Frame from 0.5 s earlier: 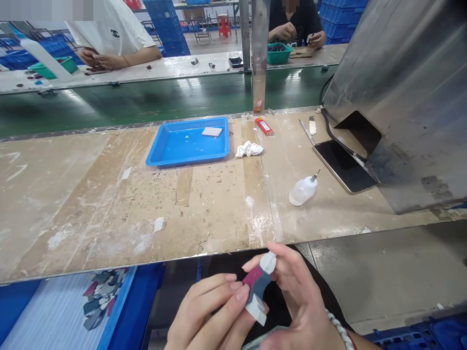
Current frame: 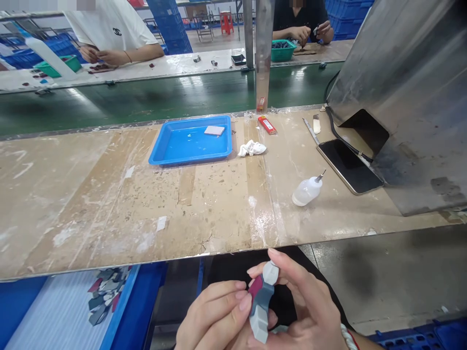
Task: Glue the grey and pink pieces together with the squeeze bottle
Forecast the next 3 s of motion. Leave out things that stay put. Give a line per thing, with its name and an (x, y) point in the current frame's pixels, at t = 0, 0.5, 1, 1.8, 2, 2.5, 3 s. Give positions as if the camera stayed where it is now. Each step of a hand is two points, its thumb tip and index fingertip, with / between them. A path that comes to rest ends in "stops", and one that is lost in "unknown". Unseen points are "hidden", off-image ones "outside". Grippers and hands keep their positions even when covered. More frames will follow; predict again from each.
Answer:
grey, white and pink plastic piece: (262, 297) (266, 290) (263, 284) (250, 285) (253, 292) (267, 305) (262, 287)
right hand: (252, 319)/(271, 254) (262, 316)/(266, 250) (265, 268)/(252, 284) (262, 301)/(251, 278) (269, 307)/(254, 283) outside/(255, 287) (270, 286)/(258, 272)

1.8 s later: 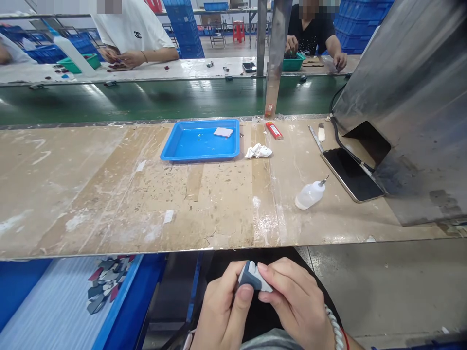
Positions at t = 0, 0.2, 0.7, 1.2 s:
grey, white and pink plastic piece: (252, 277) (256, 284) (268, 297) (263, 281)
left hand: (250, 284)/(257, 277) (255, 292)/(259, 285) (260, 289)/(267, 312) (267, 290)/(255, 299)
right hand: (264, 292)/(256, 268) (271, 298)/(258, 273) outside/(259, 278) (271, 281)/(259, 267)

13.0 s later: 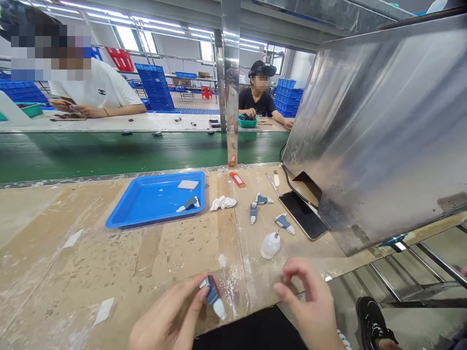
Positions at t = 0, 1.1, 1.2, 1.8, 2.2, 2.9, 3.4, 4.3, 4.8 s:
grey, white and pink plastic piece: (213, 295) (218, 279) (219, 279) (220, 283) (221, 282) (221, 283) stops
translucent squeeze bottle with needle tip: (271, 245) (269, 258) (271, 258) (269, 270) (270, 268) (256, 273) (256, 272) (269, 268) (264, 274)
left hand: (206, 291)/(209, 277) (208, 293)/(215, 287) (209, 296)/(215, 287) (207, 306)/(219, 295) (205, 308)/(221, 290) (203, 310)/(222, 294) (204, 310)/(222, 294) (215, 303)/(221, 292) (214, 296)/(221, 293)
right hand: (271, 286)/(280, 268) (267, 268)/(271, 249) (268, 272)/(273, 251) (269, 272)/(270, 265) (270, 267)/(270, 263) (254, 283)/(258, 268) (256, 277)/(258, 266) (267, 264)/(265, 261) (253, 282)/(260, 268)

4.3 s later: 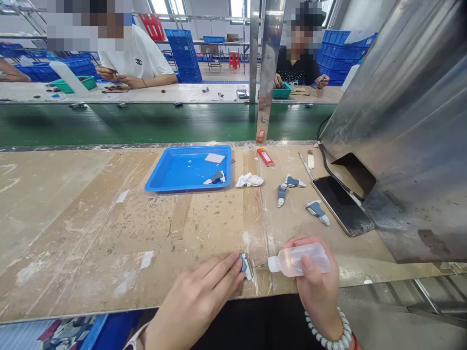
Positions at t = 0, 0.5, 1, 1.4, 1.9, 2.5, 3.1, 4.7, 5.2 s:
grey, white and pink plastic piece: (245, 265) (244, 263) (239, 261) (239, 262) (237, 265) (243, 270) (249, 290) outside outside
translucent squeeze bottle with needle tip: (301, 260) (295, 268) (285, 265) (286, 268) (279, 268) (313, 247) (307, 239) stops
left hand: (238, 280)/(244, 269) (238, 272)/(244, 270) (234, 263)/(239, 266) (233, 263)/(240, 267) (232, 262)/(242, 266) (236, 279)/(242, 271) (236, 306)/(244, 282) outside outside
right hand: (297, 253)/(293, 249) (281, 270)/(289, 256) (277, 283)/(279, 254) (275, 283)/(279, 256) (266, 278)/(271, 255) (306, 253)/(315, 240) (306, 255)/(320, 229) outside outside

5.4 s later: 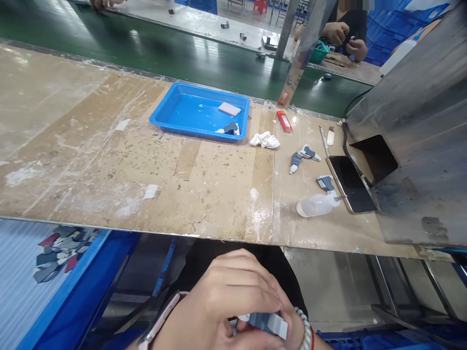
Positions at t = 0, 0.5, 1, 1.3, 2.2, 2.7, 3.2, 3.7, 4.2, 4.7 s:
grey, white and pink plastic piece: (264, 323) (241, 306) (249, 318) (250, 311) (249, 325) (255, 302) (256, 304) (238, 304) (243, 310) (242, 298)
left hand: outside/(299, 328) (266, 321)/(269, 304) (282, 343)/(283, 320) (277, 325)/(279, 317) (270, 344)/(278, 316) (263, 302)/(267, 276) (256, 314)/(257, 281) (227, 295)/(229, 288) (222, 300)/(231, 296) (216, 304)/(232, 285)

